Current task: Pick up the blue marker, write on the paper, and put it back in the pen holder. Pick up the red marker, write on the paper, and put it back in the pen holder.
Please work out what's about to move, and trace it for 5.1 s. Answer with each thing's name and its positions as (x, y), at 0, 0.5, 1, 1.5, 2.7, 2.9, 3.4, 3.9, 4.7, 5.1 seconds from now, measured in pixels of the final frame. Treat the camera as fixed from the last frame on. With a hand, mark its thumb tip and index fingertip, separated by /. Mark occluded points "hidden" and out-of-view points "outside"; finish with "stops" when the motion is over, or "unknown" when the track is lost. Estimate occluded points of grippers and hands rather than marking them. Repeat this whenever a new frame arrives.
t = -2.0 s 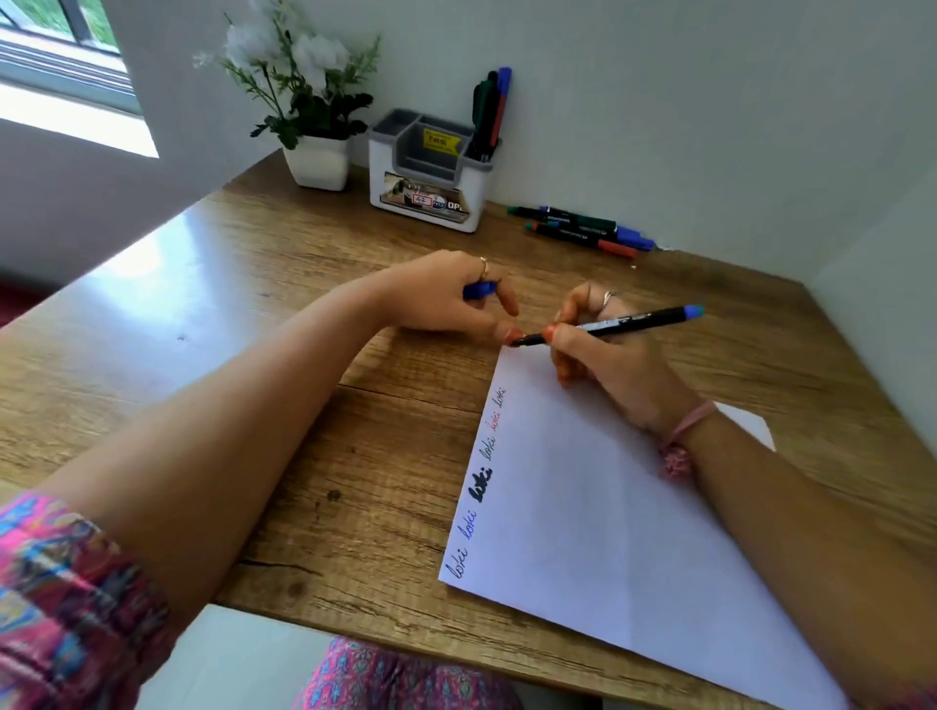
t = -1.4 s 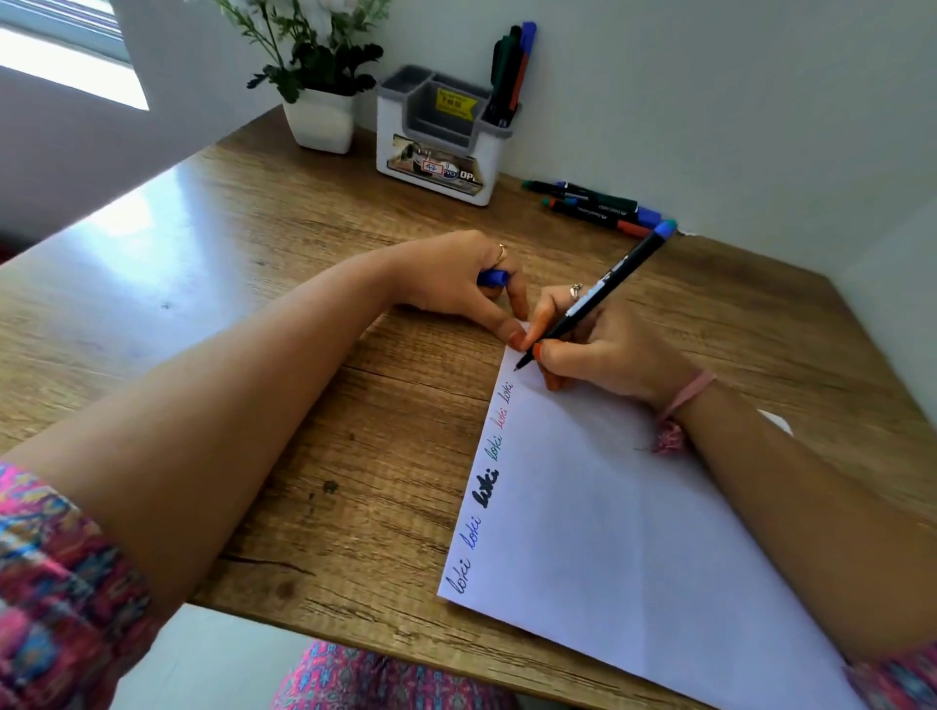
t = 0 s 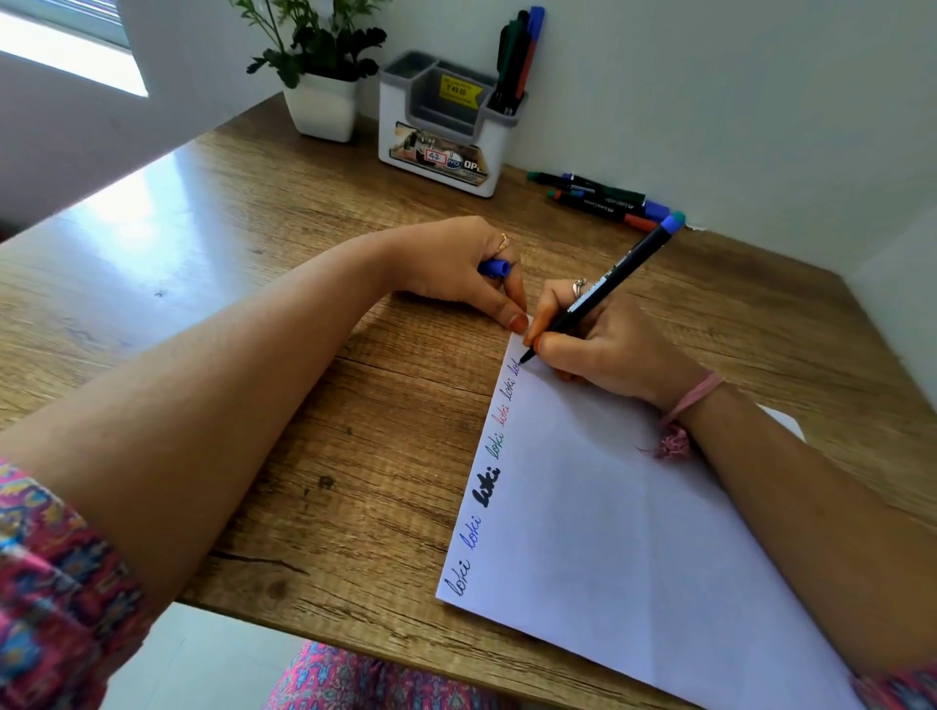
black marker with blue cap: (602, 288) (604, 285) (624, 270) (618, 264) (564, 193) (504, 100) outside outside (423, 32) (424, 30)
left hand: (526, 328)/(523, 311) (527, 326)/(523, 311) (532, 320)/(530, 299) (506, 253)/(522, 247) (511, 177)/(505, 173) (441, 109)/(440, 108) outside outside outside outside
right hand: (532, 344)/(532, 339) (532, 339)/(535, 337) (548, 313)/(551, 313) (598, 253)/(575, 233) (531, 291)/(534, 266) (522, 316)/(521, 310) (526, 317)/(519, 320) (527, 316)/(521, 316) stops

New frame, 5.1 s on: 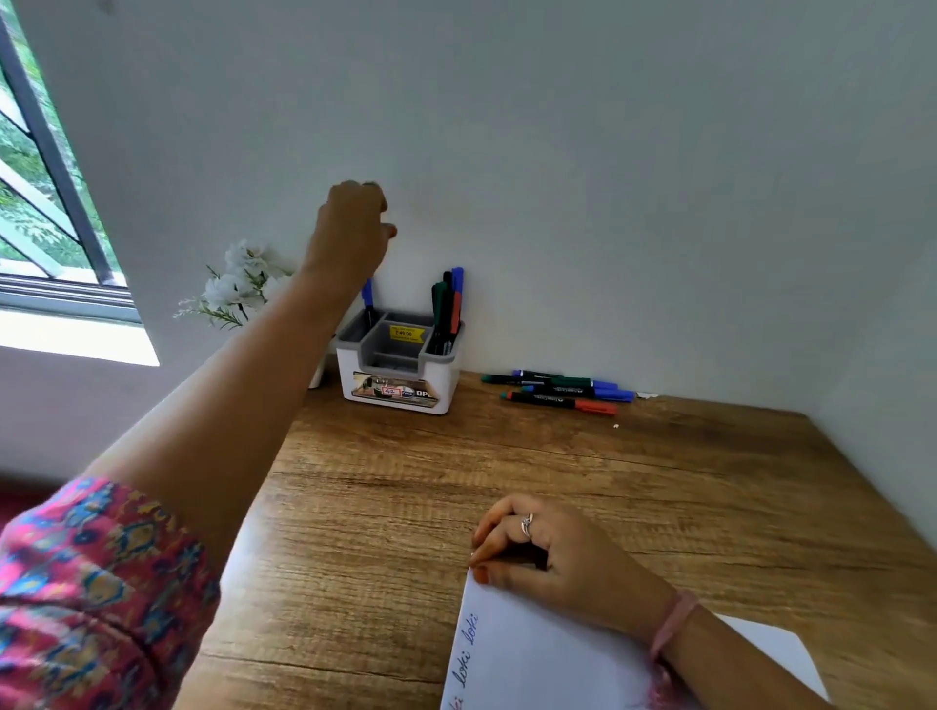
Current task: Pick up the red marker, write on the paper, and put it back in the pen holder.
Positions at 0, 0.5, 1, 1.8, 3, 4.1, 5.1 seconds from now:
black marker with red cap: (561, 403) (563, 403) (501, 420) (494, 519) (553, 517) (537, 517) (541, 513)
left hand: (390, 223)/(373, 203) (538, 395)/(534, 382) (492, 413)/(496, 402) (470, 439)/(488, 429) (474, 533)/(464, 521) (481, 572)/(468, 554) (478, 564)/(470, 549)
right hand: (471, 570)/(468, 562) (476, 568)/(470, 558) (487, 558)/(483, 544) (478, 528)/(471, 521) (507, 543)/(484, 544) (493, 574)/(491, 573) (493, 566)/(493, 563)

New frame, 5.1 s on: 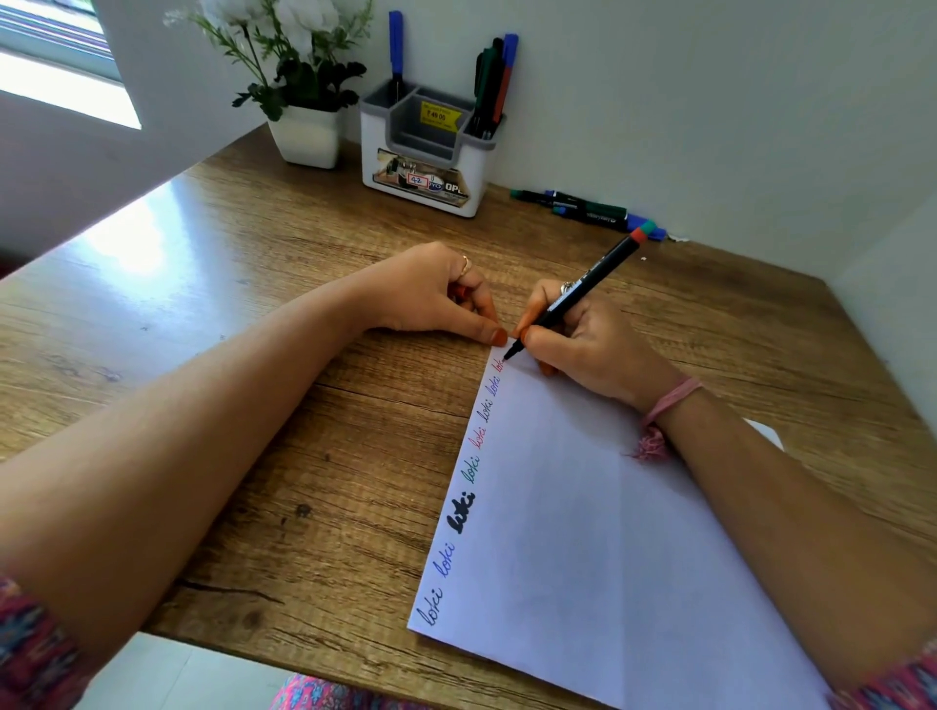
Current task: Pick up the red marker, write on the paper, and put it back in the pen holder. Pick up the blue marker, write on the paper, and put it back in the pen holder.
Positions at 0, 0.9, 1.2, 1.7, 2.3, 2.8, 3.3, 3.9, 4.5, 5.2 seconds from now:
black marker with red cap: (580, 291) (624, 272) (592, 290) (562, 293) (514, 214) outside (402, 50) (413, 66) stops
black marker with blue cap: (606, 221) (606, 221) (606, 221) (606, 221) (606, 221) (606, 221) (606, 221) (606, 221) (613, 223) (568, 157)
left hand: (505, 337)/(496, 327) (487, 274)/(509, 255) (483, 270)/(505, 251) (506, 288)/(509, 267) (466, 176)/(458, 161) outside outside outside (579, 208)/(571, 197) (522, 95)/(527, 113)
right hand: (522, 336)/(523, 332) (553, 281)/(553, 276) (568, 278)/(534, 268) (534, 293)/(539, 284) (519, 322)/(514, 305) (507, 323)/(493, 317) (504, 322)/(490, 320) (504, 320)/(486, 320) (510, 319)/(495, 317) (520, 314)/(501, 313)

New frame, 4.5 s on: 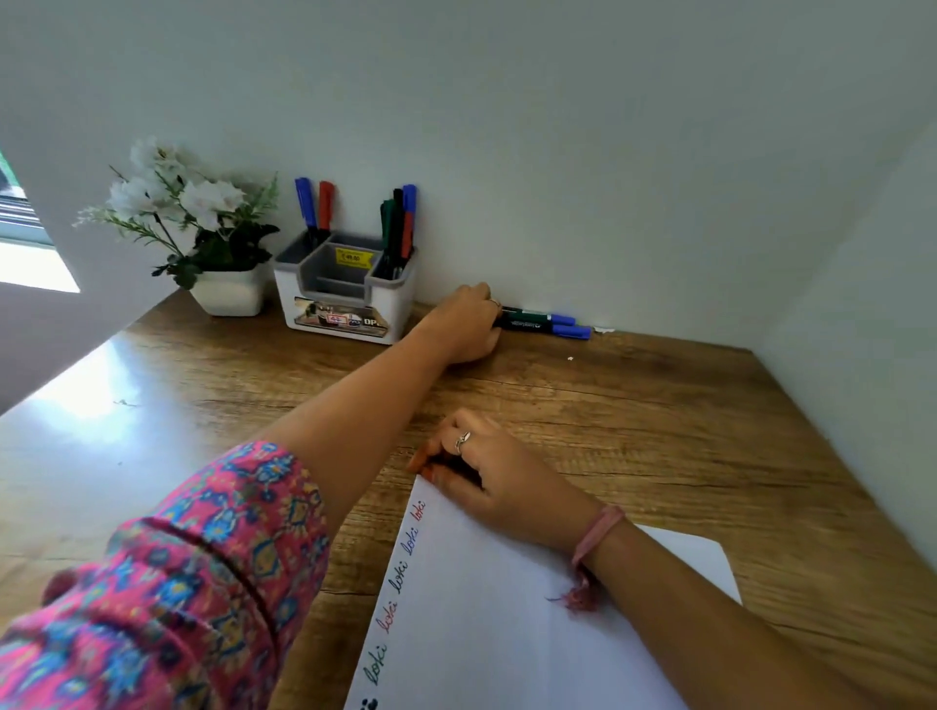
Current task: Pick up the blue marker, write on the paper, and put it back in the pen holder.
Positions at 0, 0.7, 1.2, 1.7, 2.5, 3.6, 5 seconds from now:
black marker with blue cap: (536, 328) (448, 311) (383, 429) (445, 427) (516, 457) outside outside
left hand: (500, 320)/(494, 308) (393, 265)/(403, 277) (370, 347)/(404, 357) (441, 423)/(461, 480) (470, 503)/(470, 520) (376, 662)/(420, 499) (371, 665)/(420, 502)
right hand: (425, 462)/(412, 460) (436, 455)/(415, 458) (414, 442)/(404, 440) (412, 402)/(404, 430) (474, 446)/(451, 467) outside outside

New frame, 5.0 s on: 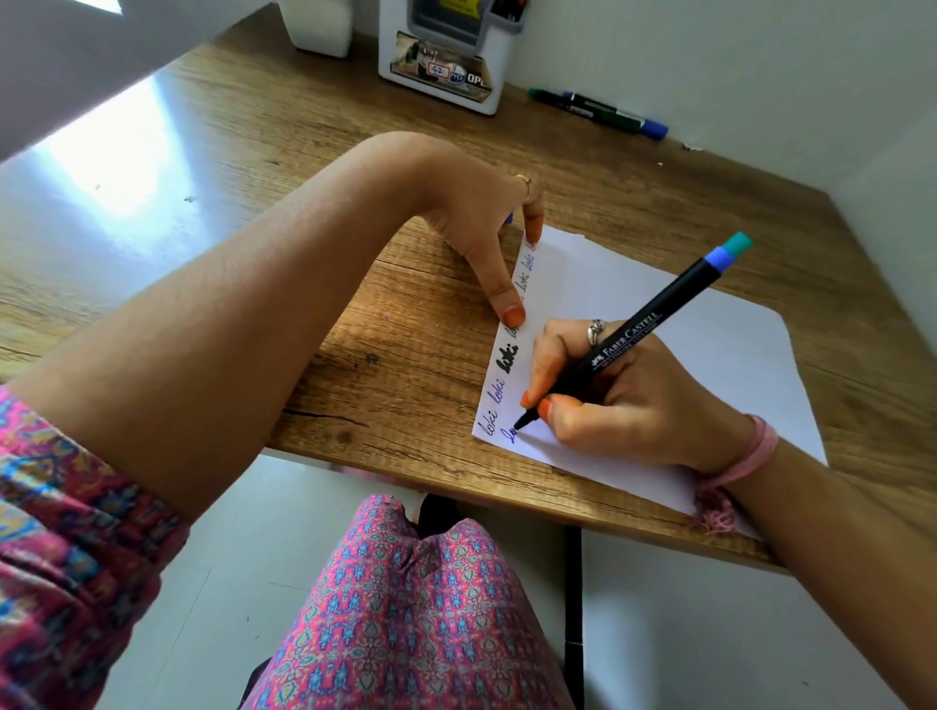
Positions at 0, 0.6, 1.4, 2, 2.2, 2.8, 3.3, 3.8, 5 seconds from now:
black marker with blue cap: (634, 331) (637, 321) (654, 293) (620, 207) (622, 208) (580, 209) (577, 195) (457, 44) outside
left hand: (525, 317)/(536, 238) (526, 315)/(537, 236) (529, 308)/(536, 227) (496, 210)/(530, 194) (490, 201)/(518, 192) (506, 198)/(530, 176) (512, 175)/(532, 148) outside outside
right hand: (540, 404)/(527, 402) (544, 398)/(533, 395) (554, 359)/(541, 362) (605, 187)/(583, 180) (603, 191)/(606, 187) (555, 205)/(554, 176) (557, 193)/(559, 156) (532, 247)/(528, 237) (531, 236)/(523, 230)

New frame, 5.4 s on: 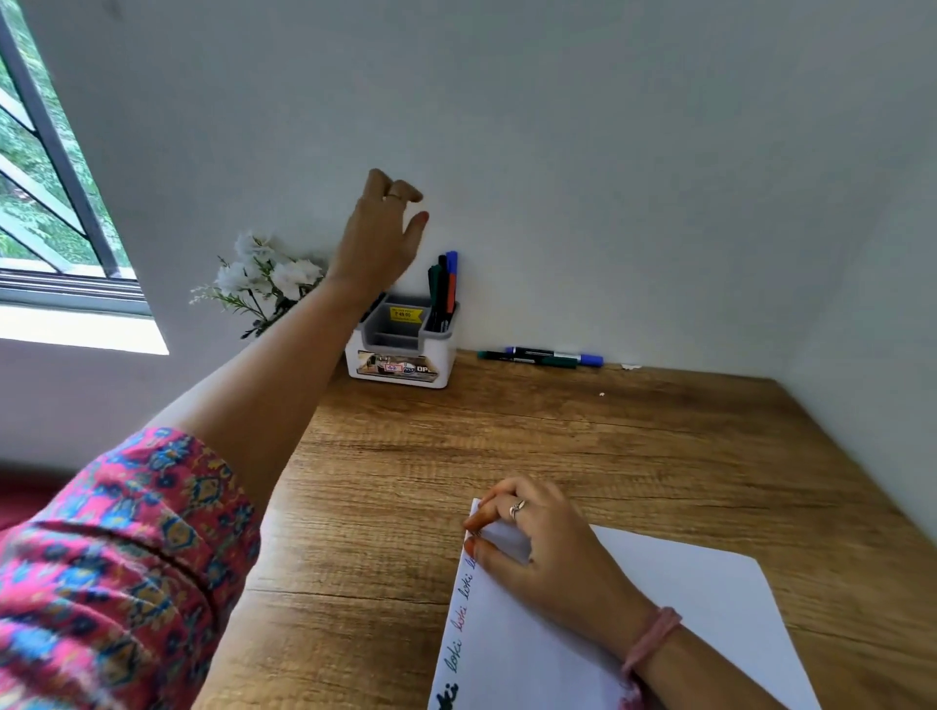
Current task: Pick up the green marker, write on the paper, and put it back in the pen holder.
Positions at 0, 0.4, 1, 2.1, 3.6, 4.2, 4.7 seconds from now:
black marker with green cap: (527, 359) (527, 359) (527, 372) (487, 480) (570, 443) (559, 475) (549, 645)
left hand: (422, 211)/(412, 194) (520, 336)/(524, 323) (504, 366)/(493, 361) (468, 420)/(484, 433) (558, 492)/(552, 495) (467, 620)/(488, 485) (464, 633)/(493, 508)
right hand: (464, 536)/(462, 522) (467, 532)/(463, 515) (467, 533)/(466, 514) (487, 519)/(474, 505) (537, 464)/(525, 468) (521, 498)/(511, 493) outside

